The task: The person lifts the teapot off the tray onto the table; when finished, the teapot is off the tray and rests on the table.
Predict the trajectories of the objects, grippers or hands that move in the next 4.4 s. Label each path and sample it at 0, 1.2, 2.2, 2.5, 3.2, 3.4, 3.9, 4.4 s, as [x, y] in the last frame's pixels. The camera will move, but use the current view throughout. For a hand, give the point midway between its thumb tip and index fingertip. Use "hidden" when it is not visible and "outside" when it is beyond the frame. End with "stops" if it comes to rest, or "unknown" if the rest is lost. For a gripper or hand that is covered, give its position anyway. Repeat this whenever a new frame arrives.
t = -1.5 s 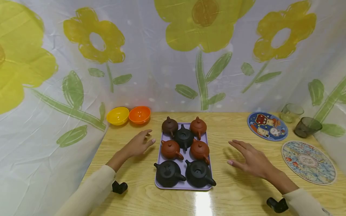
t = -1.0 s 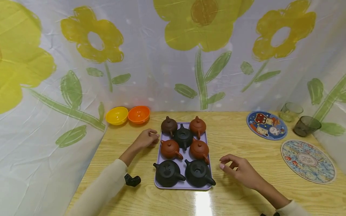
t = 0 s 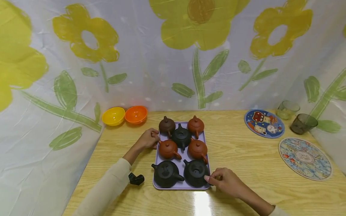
black clay teapot with loop handle: [197, 172] [198, 174] [206, 168] [211, 159] [220, 143] [221, 138] [223, 127] [221, 122]
right hand: [202, 180] [204, 180] [215, 170] [221, 162] [230, 144] [231, 139] [230, 127] [227, 122]

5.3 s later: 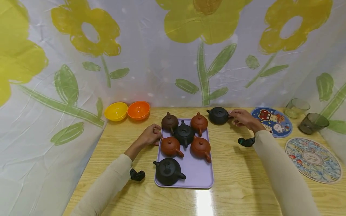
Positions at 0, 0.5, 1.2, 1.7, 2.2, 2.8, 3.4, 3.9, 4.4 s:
right hand: [224, 114] [222, 113] [230, 106] [230, 113] [219, 134] [210, 153] [205, 157] [202, 159] [206, 155]

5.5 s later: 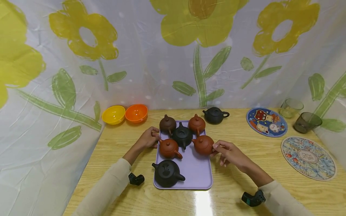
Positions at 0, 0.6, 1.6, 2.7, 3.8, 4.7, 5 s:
red clay teapot with loop handle: [204, 145] [211, 134] [218, 133] stops
right hand: [208, 148] [215, 137] [224, 134] [222, 128] [226, 128] [223, 138] [212, 150]

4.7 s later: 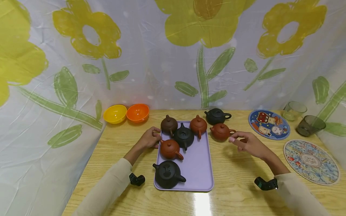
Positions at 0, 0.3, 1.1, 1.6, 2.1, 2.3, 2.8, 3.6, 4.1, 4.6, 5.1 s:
black clay teapot with engraved lid: [168, 174] [168, 174] [168, 174] [168, 174] [168, 174] [167, 174] [168, 174] [174, 172] [192, 165] [211, 158] [224, 153]
right hand: [225, 139] [213, 151] [188, 170] [179, 177] [175, 178] [175, 178] [176, 178] [183, 175] [202, 166] [223, 158] [234, 153]

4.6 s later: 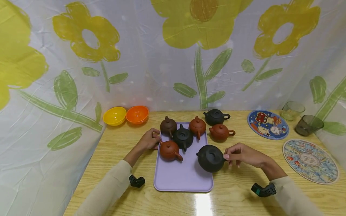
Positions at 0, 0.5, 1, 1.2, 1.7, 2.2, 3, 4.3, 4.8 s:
black clay teapot with engraved lid: [210, 158] [223, 154] stops
right hand: [222, 158] [234, 153] [234, 154] [233, 154] [233, 153] [235, 142] [196, 158] [172, 158] [176, 161]

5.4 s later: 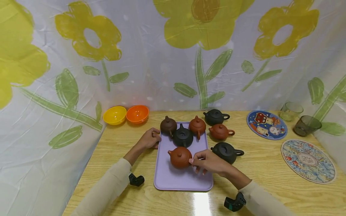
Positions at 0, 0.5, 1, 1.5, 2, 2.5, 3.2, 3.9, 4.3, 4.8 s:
round red clay teapot: [181, 158] [196, 163] [211, 170] [227, 177] stops
right hand: [187, 163] [205, 167] [222, 173] [237, 178] [240, 180] [240, 179] [234, 160] [187, 139] [181, 140] [181, 145]

